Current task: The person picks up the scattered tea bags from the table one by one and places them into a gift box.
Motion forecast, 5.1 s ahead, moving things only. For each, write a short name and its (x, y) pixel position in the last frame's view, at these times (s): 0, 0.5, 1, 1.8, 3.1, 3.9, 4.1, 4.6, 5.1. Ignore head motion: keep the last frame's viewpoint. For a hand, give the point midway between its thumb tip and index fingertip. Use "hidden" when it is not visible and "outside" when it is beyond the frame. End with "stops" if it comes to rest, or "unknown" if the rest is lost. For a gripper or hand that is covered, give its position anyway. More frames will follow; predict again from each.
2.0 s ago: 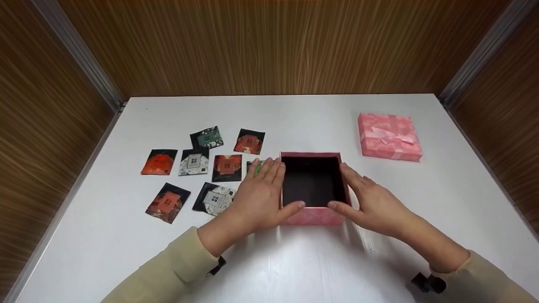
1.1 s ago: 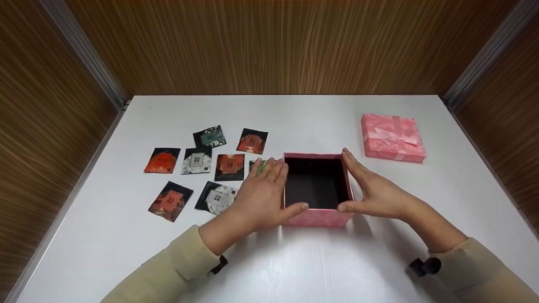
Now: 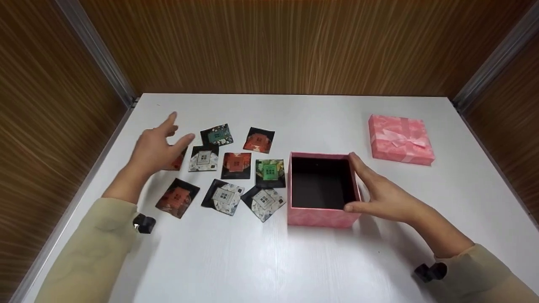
bright orange and black tea bag: (175, 161) (175, 161) (170, 156) (171, 156) (163, 145) (251, 139) (269, 142) (310, 157) (329, 172)
left hand: (189, 122) (167, 135) (171, 145) (175, 150) (166, 134) (250, 134) (269, 138) (311, 154) (330, 168)

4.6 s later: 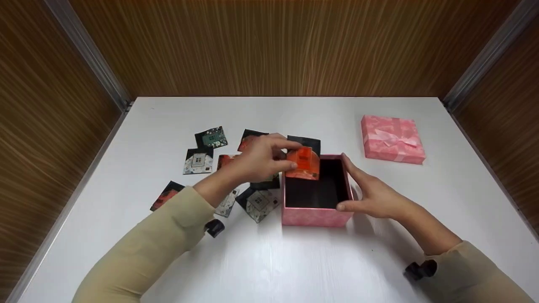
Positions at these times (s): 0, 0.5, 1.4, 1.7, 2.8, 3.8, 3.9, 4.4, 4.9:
bright orange and black tea bag: (302, 157) (321, 172) (322, 182) (325, 185) (321, 190) stops
left hand: (304, 155) (323, 168) (328, 176) (326, 182) (328, 173) (196, 151) (191, 159) (180, 185) (181, 190)

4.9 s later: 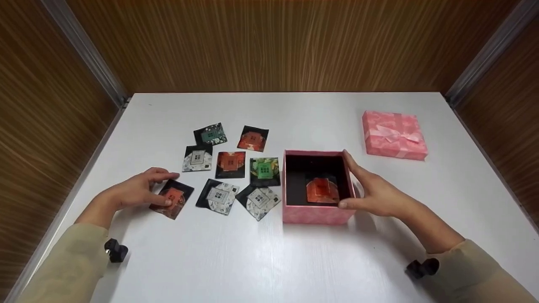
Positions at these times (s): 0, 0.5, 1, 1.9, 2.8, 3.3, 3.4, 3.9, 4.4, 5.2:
reddish-brown and black tea bag: (172, 199) (172, 199) (171, 196) (168, 184) (203, 152) (259, 137) (269, 140) (303, 160) (316, 169) (321, 180)
left hand: (180, 187) (181, 189) (179, 189) (174, 172) (207, 144) (258, 134) (268, 136) (304, 155) (317, 164) (328, 174)

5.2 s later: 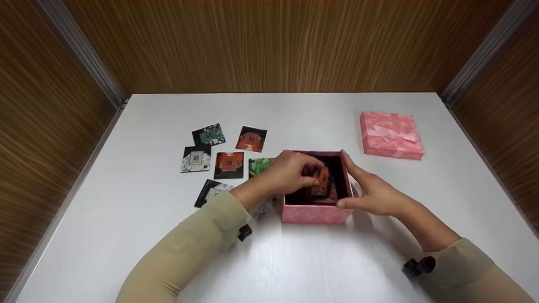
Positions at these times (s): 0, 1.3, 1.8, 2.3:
left hand: (325, 173) (321, 180) (318, 150) (235, 118)

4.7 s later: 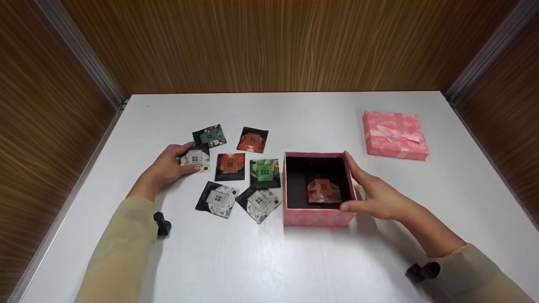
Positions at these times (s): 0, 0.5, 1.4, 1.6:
white and black tea bag: (195, 159) (194, 158) (199, 137) (209, 133)
left hand: (201, 153) (198, 150) (199, 129) (211, 124)

